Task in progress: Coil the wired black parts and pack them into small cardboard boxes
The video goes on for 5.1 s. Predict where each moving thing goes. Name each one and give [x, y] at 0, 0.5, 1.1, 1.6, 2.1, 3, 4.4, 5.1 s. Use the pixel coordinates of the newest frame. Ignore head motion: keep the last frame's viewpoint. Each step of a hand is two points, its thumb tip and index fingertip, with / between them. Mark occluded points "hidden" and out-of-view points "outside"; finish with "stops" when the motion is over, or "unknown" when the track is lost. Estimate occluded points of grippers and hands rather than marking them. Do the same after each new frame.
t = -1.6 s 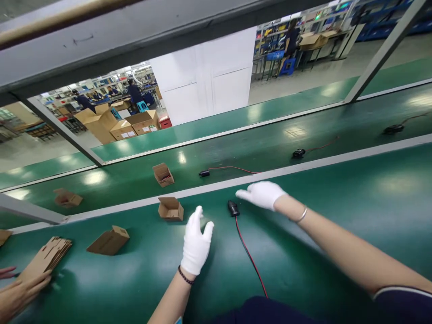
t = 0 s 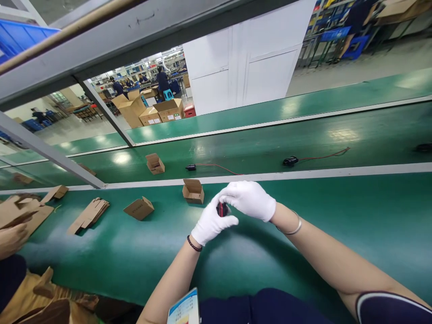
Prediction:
black part with red wire: [222, 209] [208, 204] [188, 187] [197, 189] [197, 192] [184, 166] [184, 166] hidden
small cardboard box: [193, 191] [193, 191] [196, 187] [198, 184] [194, 189] [97, 169] stops
black part with red wire: [290, 161] [290, 161] [290, 161] [290, 161] [290, 161] [211, 170] [203, 192] [201, 194]
small cardboard box: [139, 209] [139, 209] [139, 209] [139, 209] [139, 209] [180, 200] [177, 196] [177, 196]
left hand: [236, 213]/[227, 197] [217, 200]/[209, 192] [190, 189]/[179, 177] [207, 200]/[187, 176] [209, 201]/[199, 181] [168, 201]/[177, 200] [217, 193]/[209, 189] [207, 195]/[203, 188]
right hand: [223, 197]/[222, 199] [213, 204]/[212, 201] [189, 190]/[189, 185] [201, 191]/[201, 190] [204, 195]/[204, 193] [216, 173]/[213, 168] [217, 199]/[218, 201] [209, 199]/[203, 196]

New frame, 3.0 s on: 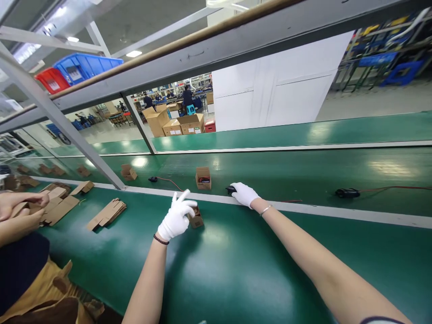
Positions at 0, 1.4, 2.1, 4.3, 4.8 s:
black part with red wire: [232, 189] [229, 216] [228, 219] hidden [239, 185]
small cardboard box: [196, 217] [195, 213] [195, 213] [267, 178] [239, 182]
black part with red wire: hidden hidden outside outside [295, 194]
small cardboard box: hidden [176, 232] [176, 232] [204, 226] [214, 225]
left hand: [183, 215]/[192, 216] [240, 217]/[229, 211] [226, 216]/[221, 207] [198, 215]/[198, 211] [252, 238]/[245, 219]
right hand: [235, 193]/[232, 186] [238, 224]/[238, 226] [230, 223]/[222, 218] [257, 178]/[259, 177] [288, 199]/[284, 189]

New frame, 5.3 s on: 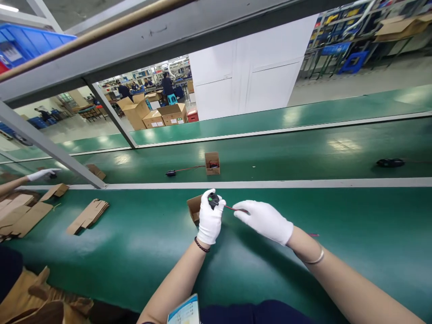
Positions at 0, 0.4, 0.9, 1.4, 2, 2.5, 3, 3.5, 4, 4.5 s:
black part with red wire: [213, 200] [229, 214] [223, 212] [216, 208] [235, 200] [241, 229] [221, 224] [211, 197] [204, 180] [200, 168]
small cardboard box: [196, 208] [196, 208] [196, 208] [196, 208] [220, 201] [229, 220] [222, 221] [223, 197] [210, 161] [130, 169]
black part with red wire: [390, 163] [390, 163] [390, 163] [390, 163] [390, 163] [390, 163] [390, 163] [390, 163] [390, 163] [228, 173]
small cardboard box: hidden hidden [188, 206] [188, 206] [188, 206] [188, 206] [188, 206] [188, 206] [189, 200] [194, 199]
left hand: [222, 197]/[214, 190] [239, 216]/[228, 195] [242, 223]/[229, 203] [225, 206]/[213, 197] [220, 198]/[210, 181] [230, 236]/[217, 203] [230, 229]/[225, 215] [209, 220]/[204, 203] [193, 208]/[190, 208] [227, 218]/[222, 202]
right hand: [237, 209]/[233, 207] [229, 197]/[227, 198] [225, 212]/[227, 211] [220, 209]/[217, 204] [241, 193]/[241, 191] [242, 220]/[240, 221] [229, 223]/[227, 224] [227, 206]/[226, 207] [215, 161]/[214, 158] [232, 180]/[232, 174]

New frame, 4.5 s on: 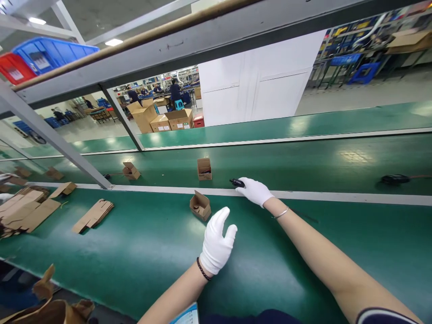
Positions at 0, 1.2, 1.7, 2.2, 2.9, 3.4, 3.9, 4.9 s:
black part with red wire: [237, 183] [235, 227] [224, 226] hidden [175, 221] [187, 209] [191, 208] hidden
left hand: [232, 228]/[227, 210] [240, 227]/[228, 204] [235, 226]/[227, 210] [218, 214]/[208, 199] [198, 216]/[186, 188] [206, 218]/[204, 199] [206, 217]/[204, 199] [210, 215]/[203, 201]
right hand: [237, 188]/[238, 182] [225, 203]/[224, 204] [225, 218]/[226, 220] [213, 222]/[209, 220] [206, 199]/[200, 200] [204, 210]/[206, 212] [209, 213]/[207, 212] [205, 216]/[204, 214]

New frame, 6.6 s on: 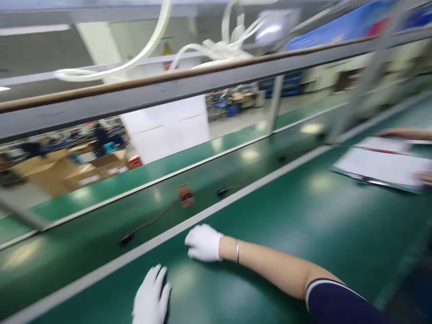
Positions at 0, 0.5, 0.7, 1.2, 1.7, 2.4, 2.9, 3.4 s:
black part with red wire: [222, 192] [222, 192] [222, 192] [198, 201] [147, 254] [141, 264] [159, 268] hidden
right hand: [192, 245]/[194, 238] [200, 270]/[200, 263] [202, 267]/[201, 262] [201, 204]/[198, 197] [175, 232]/[167, 230] [182, 249]/[176, 248] [178, 245]/[178, 247] [172, 257]/[170, 256]

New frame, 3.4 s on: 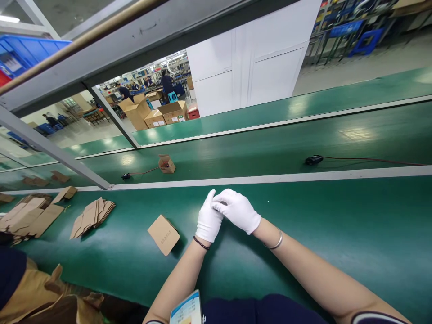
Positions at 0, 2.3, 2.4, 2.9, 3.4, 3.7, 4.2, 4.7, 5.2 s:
small cardboard box: [163, 234] [189, 208] [190, 207] [180, 161] stops
black part with red wire: hidden [332, 153] [332, 153] [332, 153] [332, 153] [317, 150] [241, 178] [232, 199] [213, 193]
small cardboard box: hidden [145, 225] [145, 225] [174, 212] [206, 202] stops
left hand: [221, 202]/[214, 190] [188, 234]/[184, 209] [174, 244]/[176, 217] [169, 214]/[173, 209] [200, 193]/[188, 174] [214, 210]/[208, 191] [247, 190]/[234, 180] [247, 208]/[233, 187] [230, 195]/[226, 187]
right hand: [213, 203]/[212, 202] [200, 227]/[203, 223] [202, 216]/[204, 214] [191, 167]/[190, 166] [292, 153]/[286, 149] [318, 159]/[318, 153] [244, 186]/[246, 178] [232, 183]/[231, 185] [231, 197]/[229, 200]

